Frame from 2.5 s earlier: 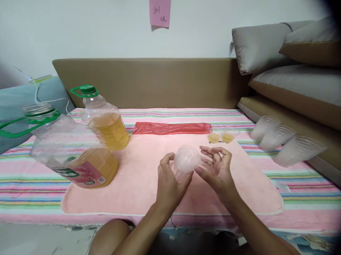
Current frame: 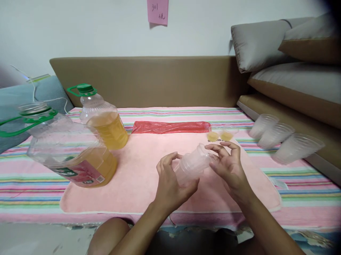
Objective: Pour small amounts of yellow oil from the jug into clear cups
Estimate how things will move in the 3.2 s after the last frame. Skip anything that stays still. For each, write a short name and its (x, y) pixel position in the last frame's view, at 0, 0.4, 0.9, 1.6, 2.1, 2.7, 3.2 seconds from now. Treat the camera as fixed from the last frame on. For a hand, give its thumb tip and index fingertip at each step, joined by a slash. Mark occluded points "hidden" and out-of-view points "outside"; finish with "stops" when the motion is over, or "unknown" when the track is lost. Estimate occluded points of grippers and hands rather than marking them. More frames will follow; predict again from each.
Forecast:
stack of clear plastic cups: (189, 167) (166, 154) (154, 151) (154, 152) (155, 151) (177, 161) (182, 162)
single clear plastic cup: (202, 157) (214, 151) (189, 166) (186, 166) (186, 165) hidden hidden
left hand: (194, 178)/(178, 156) (174, 159)/(150, 143) (164, 154)/(136, 142) (164, 155)/(135, 143) (166, 156)/(136, 144) (182, 171)/(159, 144) (186, 176)/(163, 145)
right hand: (209, 162)/(221, 146) (223, 150)/(246, 141) (183, 171)/(194, 150) (181, 170)/(191, 150) (182, 169)/(194, 148) (183, 179)/(196, 148) (188, 174)/(199, 148)

